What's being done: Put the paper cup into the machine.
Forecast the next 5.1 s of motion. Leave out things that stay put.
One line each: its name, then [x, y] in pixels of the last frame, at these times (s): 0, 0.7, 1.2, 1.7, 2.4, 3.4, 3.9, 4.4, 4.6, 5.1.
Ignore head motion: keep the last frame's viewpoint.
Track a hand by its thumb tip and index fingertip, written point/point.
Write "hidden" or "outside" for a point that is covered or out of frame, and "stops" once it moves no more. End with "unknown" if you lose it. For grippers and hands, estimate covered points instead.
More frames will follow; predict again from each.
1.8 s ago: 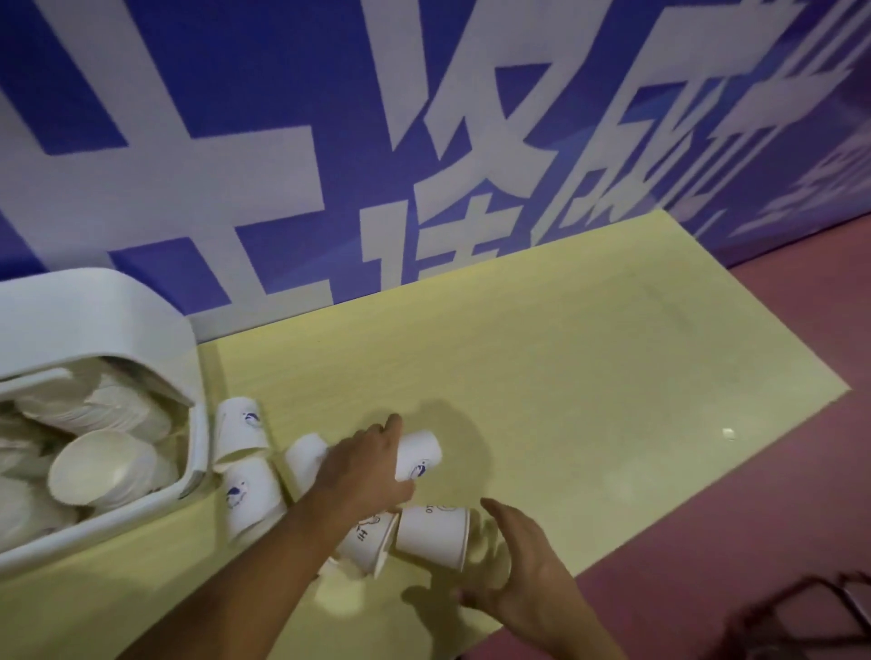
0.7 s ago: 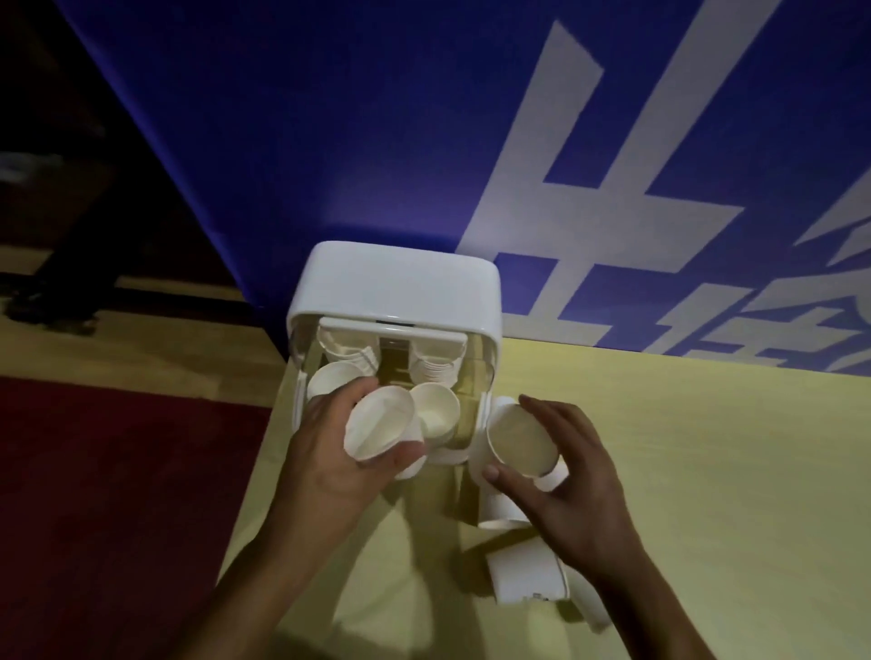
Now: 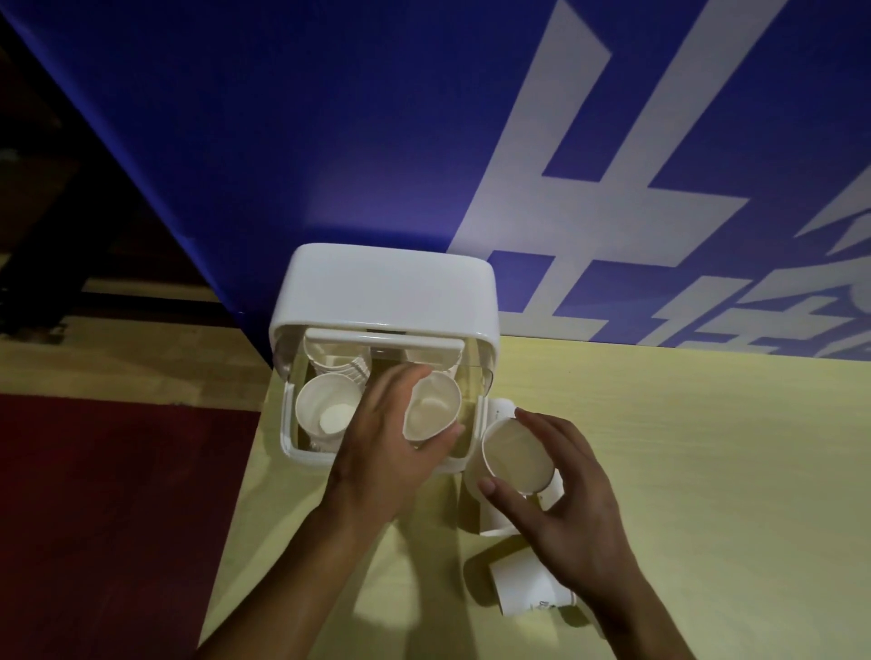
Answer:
white paper cup with dark print: [512, 459] [517, 433] [440, 410] [430, 419] [422, 419] [422, 419] [422, 419] [422, 419] [422, 419] hidden
white paper cup with dark print: [551, 491] [551, 491] [551, 491] [551, 491] [568, 512] [600, 473] [401, 458] [341, 462] [338, 462] [356, 455]
white paper cup with black line drawing: [600, 593] [600, 593] [600, 593] [600, 593] [600, 593] [687, 572] [573, 451] [475, 415] [446, 407] [431, 414]
left hand: [456, 428]/[430, 369] [434, 408]/[421, 376] [403, 393]/[417, 369] [396, 415]/[413, 387] [564, 507]/[609, 478] [622, 522]/[617, 447] [435, 506]/[393, 409] [364, 507]/[327, 420] [363, 503]/[327, 418] [380, 501]/[334, 414]
right hand: [486, 483]/[513, 419] [488, 457]/[527, 395] [408, 439]/[447, 376] [410, 443]/[433, 391] [646, 619]/[673, 553] [680, 608]/[736, 564] [569, 479]/[601, 408] [445, 446]/[486, 380] [417, 433]/[455, 370] [395, 440]/[434, 389]

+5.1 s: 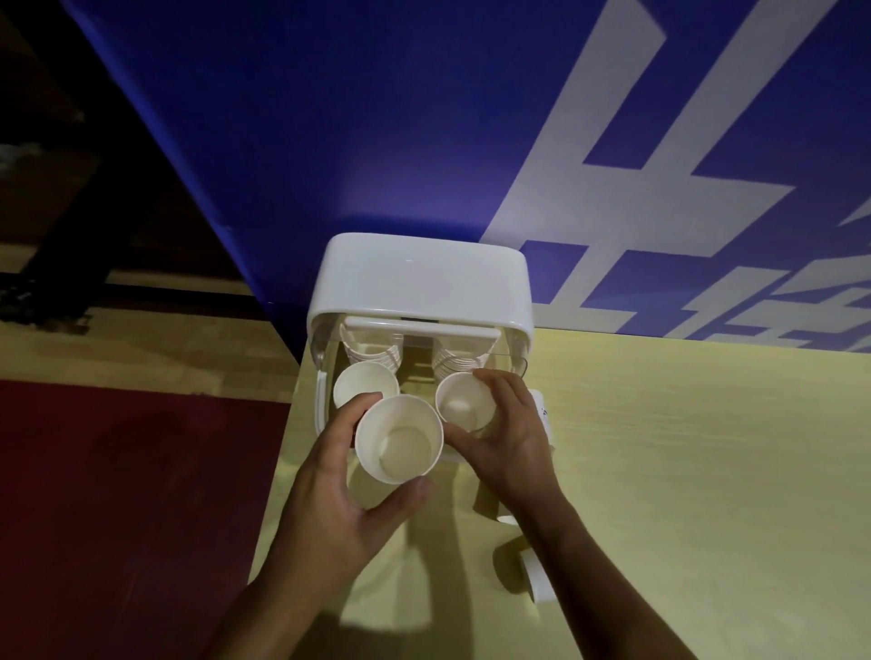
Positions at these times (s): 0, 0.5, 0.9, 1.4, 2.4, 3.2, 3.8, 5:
white paper cup with dark print: [399, 440] [479, 393] [470, 399] [482, 410] [482, 410] [482, 410] hidden hidden
white paper cup with blue logo: [540, 416] [540, 416] [540, 416] [540, 416] hidden [597, 417] [505, 424] [396, 431]
white paper cup with black cartoon: [538, 574] [538, 574] [538, 574] [538, 574] [585, 548] [726, 571] [605, 438] [472, 402]
left hand: [427, 484]/[378, 400] [509, 432]/[465, 348] [492, 428]/[465, 363] [504, 449]/[476, 377] [534, 445]/[566, 437] [585, 436]/[604, 402] [510, 443]/[488, 377] [423, 461]/[396, 389]
right hand: [433, 427]/[468, 377] [509, 410]/[508, 364] [488, 408]/[490, 367] [566, 433]/[561, 405] [625, 604]/[629, 530] [740, 600]/[780, 552] [603, 466]/[631, 399] [444, 435]/[480, 375]

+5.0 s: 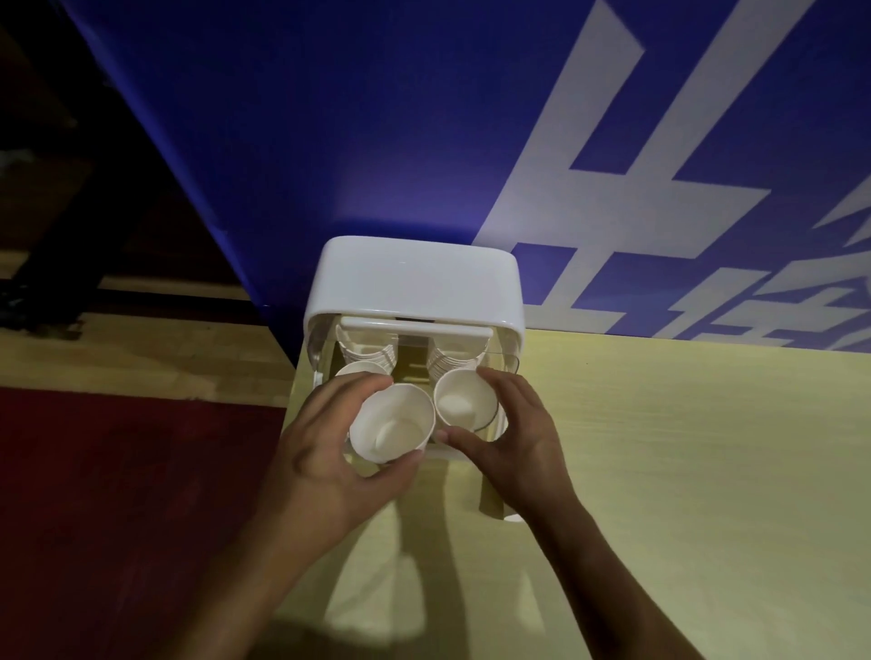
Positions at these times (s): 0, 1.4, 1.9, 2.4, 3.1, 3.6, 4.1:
white paper cup with blue logo: [392, 425] [466, 400] [477, 401] [477, 401] hidden hidden hidden
white paper cup with blue logo: [512, 513] hidden [522, 483] [568, 488] [473, 398] [464, 389] [461, 400]
left hand: [418, 455]/[391, 385] [478, 427]/[454, 363] [506, 444]/[472, 390] [557, 472]/[539, 419] [434, 376]/[467, 357] [435, 369]/[452, 358] [439, 382]/[446, 359]
right hand: [439, 430]/[474, 373] [453, 427]/[478, 374] [500, 508]/[563, 478] [556, 497]/[604, 467] [468, 433]/[509, 362] [453, 414]/[486, 358] [453, 417]/[482, 370]

